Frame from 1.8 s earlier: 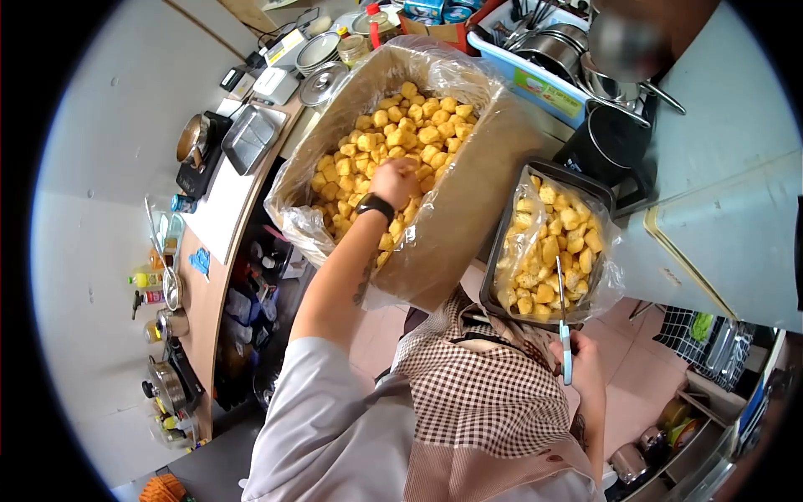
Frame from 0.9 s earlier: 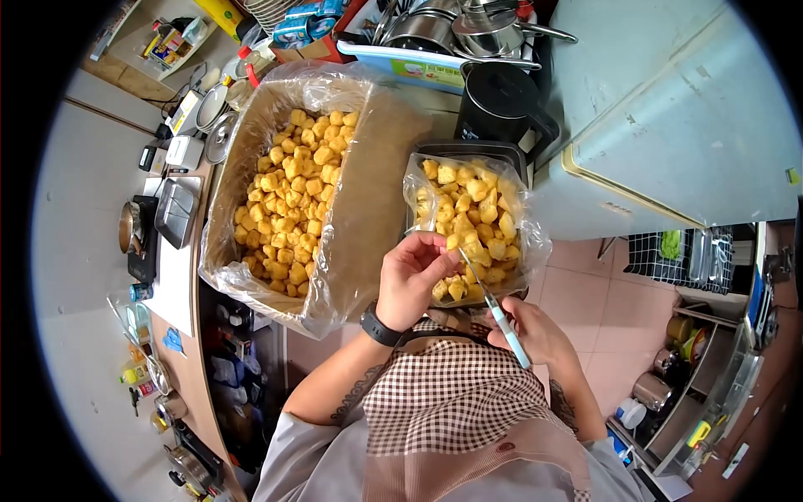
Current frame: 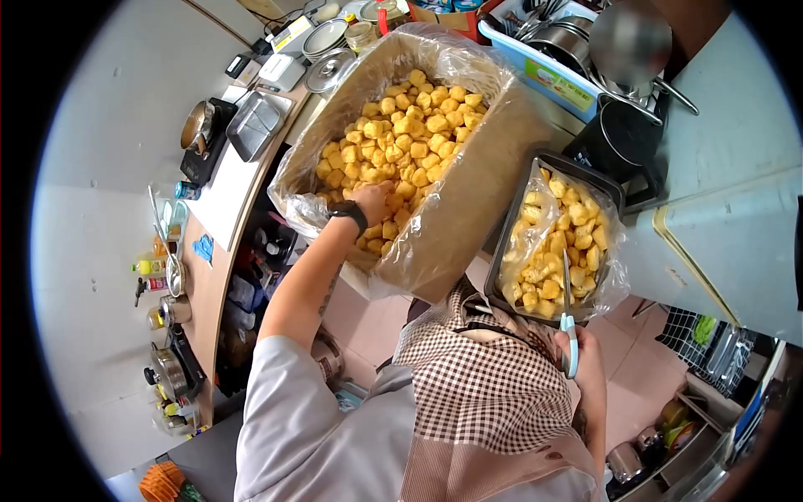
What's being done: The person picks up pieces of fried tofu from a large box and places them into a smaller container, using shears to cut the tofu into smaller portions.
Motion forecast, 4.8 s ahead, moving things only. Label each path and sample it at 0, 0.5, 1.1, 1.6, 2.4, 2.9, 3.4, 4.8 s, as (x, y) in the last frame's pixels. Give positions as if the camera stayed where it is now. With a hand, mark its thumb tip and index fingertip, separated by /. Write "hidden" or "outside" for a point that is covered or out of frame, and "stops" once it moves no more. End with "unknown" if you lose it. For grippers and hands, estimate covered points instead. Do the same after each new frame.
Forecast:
kitchen shears with light blue handles: (567, 316) (576, 317) (571, 322) (568, 323) (566, 321) (565, 317) (564, 336) (558, 324)
fried tofu puff: hidden hidden hidden (408, 124) (576, 271) hidden hidden hidden
fried tofu puff: hidden hidden hidden hidden hidden hidden (385, 132) (579, 265)
left hand: (385, 207)/(390, 187) (369, 195)/(371, 181) (389, 170)/(387, 154) (394, 120)/(399, 112) (572, 259)/(571, 257) (563, 242)/(565, 236) (386, 137)/(383, 124) (568, 284)/(577, 249)
right hand: (556, 334)/(559, 347) (562, 333)/(567, 345) (556, 340)/(559, 345) (549, 345)/(557, 349) (550, 345)/(554, 331) (552, 334)/(555, 345) (554, 351)/(556, 361) (540, 349)/(546, 344)

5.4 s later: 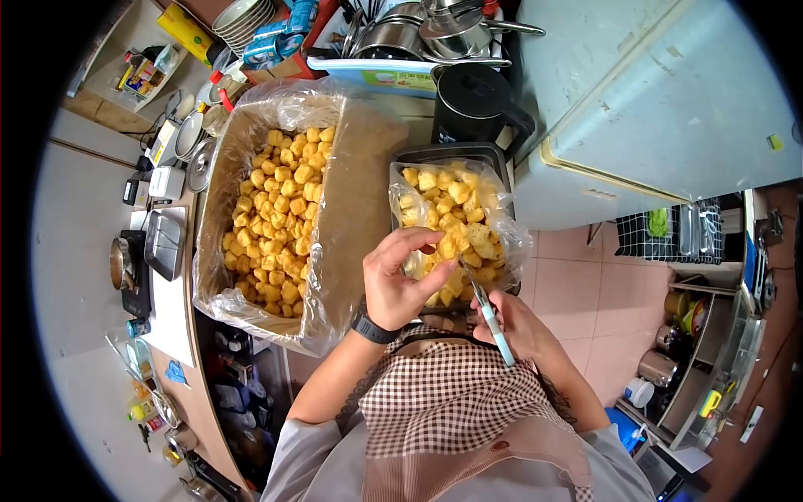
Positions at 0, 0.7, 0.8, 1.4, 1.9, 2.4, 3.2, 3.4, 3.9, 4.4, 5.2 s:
kitchen shears with light blue handles: (483, 301) (486, 300) (482, 297) (481, 291) (496, 292) (505, 297) (498, 308) (497, 306) (481, 288) (477, 298) (484, 287)
fried tofu puff: (452, 243) (424, 231) (432, 234) (452, 244) hidden hidden hidden hidden hidden hidden hidden
fried tofu puff: hidden hidden hidden hidden hidden hidden hidden (308, 171) (388, 212) (447, 243) hidden
left hand: (447, 261)/(438, 237) (415, 240)/(406, 219) (425, 245)/(418, 223) (448, 254)/(443, 236) (442, 248)/(425, 221) (314, 260)/(304, 231) (302, 177)/(297, 162) (310, 177)/(302, 165) (385, 224)/(372, 201) (450, 261)/(434, 235) (394, 210)/(387, 194)
right hand: (469, 333)/(490, 321) (478, 338)/(499, 322) (473, 335)/(497, 319) (471, 319)/(491, 317) (488, 312)/(502, 319) (503, 320)/(526, 322) (501, 333)/(508, 336) (497, 328)/(506, 334) (472, 326)/(478, 308) (475, 334)/(477, 313) (477, 306)/(492, 322)

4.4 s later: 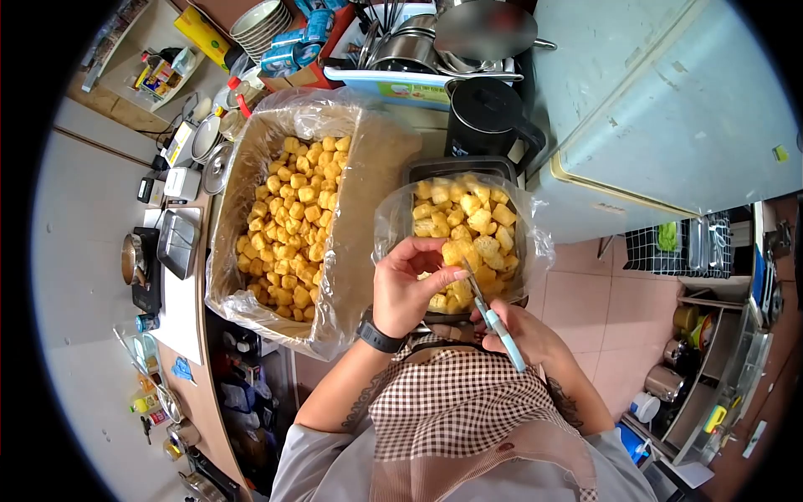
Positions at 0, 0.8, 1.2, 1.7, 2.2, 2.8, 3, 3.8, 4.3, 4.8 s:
kitchen shears with light blue handles: (484, 309) (492, 298) (499, 302) (480, 299) (478, 301) (478, 300) (478, 300) (490, 287) (494, 300) (481, 300)
fried tofu puff: hidden hidden hidden (372, 207) (449, 247) (450, 246) (452, 248) hidden hidden hidden
fried tofu puff: hidden hidden hidden hidden hidden hidden hidden hidden (322, 162) (431, 248)
left hand: (460, 272)/(444, 246) (406, 222)/(400, 206) (304, 198)/(304, 184) (365, 216)/(360, 193) (445, 259)/(437, 235) (450, 260)/(442, 240) (452, 260)/(444, 243) (333, 178)/(331, 170) (320, 170)/(313, 163) (426, 267)/(420, 236)
right hand: (481, 344)/(484, 323) (485, 316)/(499, 332) (491, 319)/(500, 333) (471, 331)/(482, 321) (475, 337)/(476, 313) (472, 335)/(476, 313) (470, 329)/(477, 316) (486, 304)/(494, 322) (487, 322)/(502, 335) (484, 342)/(487, 318)

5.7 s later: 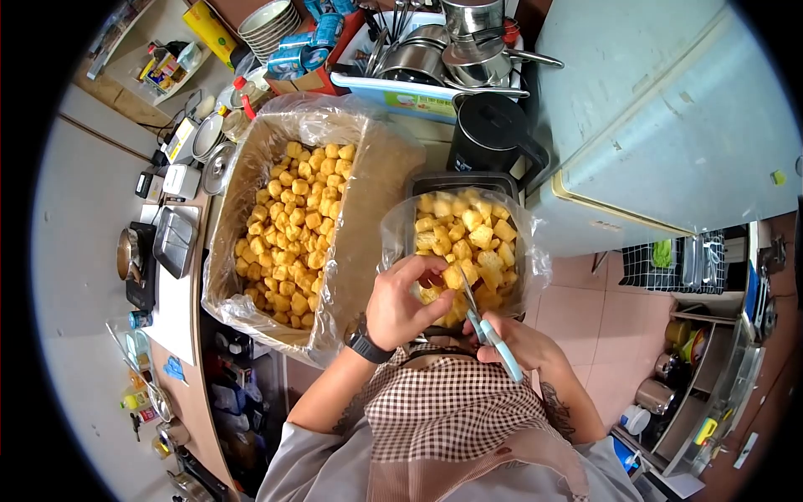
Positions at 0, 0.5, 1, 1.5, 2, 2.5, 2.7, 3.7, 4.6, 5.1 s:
kitchen shears with light blue handles: (478, 320) (482, 314) (506, 329) (500, 322) (477, 313) (479, 317) (479, 316) (491, 316) (477, 329) (473, 324)
fried tofu puff: hidden hidden hidden hidden (419, 239) (459, 264) (459, 265) hidden hidden hidden
left hand: (448, 293)/(441, 269) (453, 282)/(449, 260) (345, 172)/(345, 163) (339, 168)/(338, 162) (402, 261)/(405, 249) (444, 290)/(455, 281) (441, 288)/(454, 281) (321, 260)/(314, 251) (436, 286)/(428, 272) (443, 286)/(439, 278)
right hand: (475, 356)/(472, 331) (473, 336)/(487, 344) (495, 352)/(510, 357) (493, 341)/(504, 351) (468, 353)/(491, 337) (468, 349)/(479, 332) (474, 347)/(489, 339) (484, 332)/(496, 342) (472, 365)/(474, 336) (466, 352)/(479, 343)

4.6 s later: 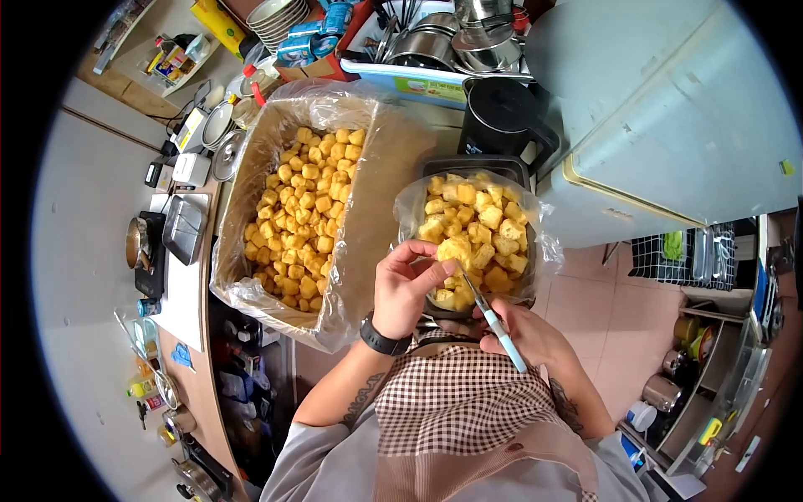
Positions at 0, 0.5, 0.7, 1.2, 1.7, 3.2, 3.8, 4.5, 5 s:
kitchen shears with light blue handles: (487, 311) (483, 306) (482, 304) (505, 298) (505, 303) (491, 317) (493, 307) (495, 304) (515, 287)
fried tofu puff: (453, 254) (457, 256) (453, 252) (470, 246) hidden hidden hidden hidden hidden
left hand: (445, 264)/(438, 249) (452, 264)/(449, 257) (448, 260)/(446, 254) (468, 257)/(460, 238) (326, 227)/(319, 222) (468, 287)/(455, 262) (466, 280)/(462, 260) (273, 221)/(270, 209) (270, 231)/(262, 223)
right hand: (481, 347)/(483, 319) (475, 334)/(488, 326) (473, 331)/(490, 328) (499, 315)/(511, 328) (498, 324)/(511, 334) (479, 344)/(497, 337) (482, 331)/(503, 334) (492, 323)/(502, 335) (509, 306)/(516, 318)

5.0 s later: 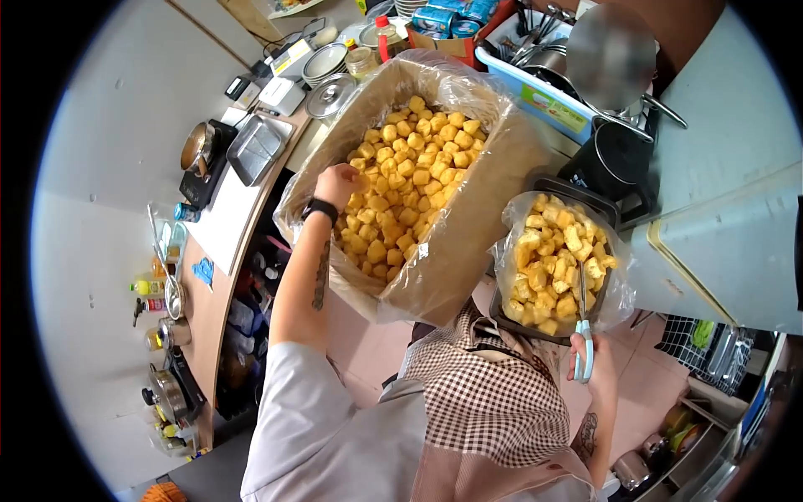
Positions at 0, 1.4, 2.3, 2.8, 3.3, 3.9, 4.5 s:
kitchen shears with light blue handles: (583, 321) (565, 328) (573, 335) (559, 331) (561, 325) (557, 334) (567, 326)
fried tofu puff: (360, 183) (563, 276) hidden hidden hidden hidden hidden
fried tofu puff: hidden hidden (420, 142) (569, 282) (562, 273) hidden hidden
fried tofu puff: hidden hidden hidden hidden hidden (391, 130) (436, 144)
left hand: (359, 183)/(351, 173) (558, 284)/(559, 269) (418, 153)/(409, 137) (557, 297)/(563, 270) (552, 286)/(556, 266) (388, 136)/(390, 119) (425, 147)/(425, 134)
right hand: (573, 337)/(573, 350) (552, 344)/(557, 358) (557, 356)/(563, 359) (542, 362)/(549, 337) (547, 342)/(555, 353) (550, 351)/(559, 359) (554, 348)/(567, 351)

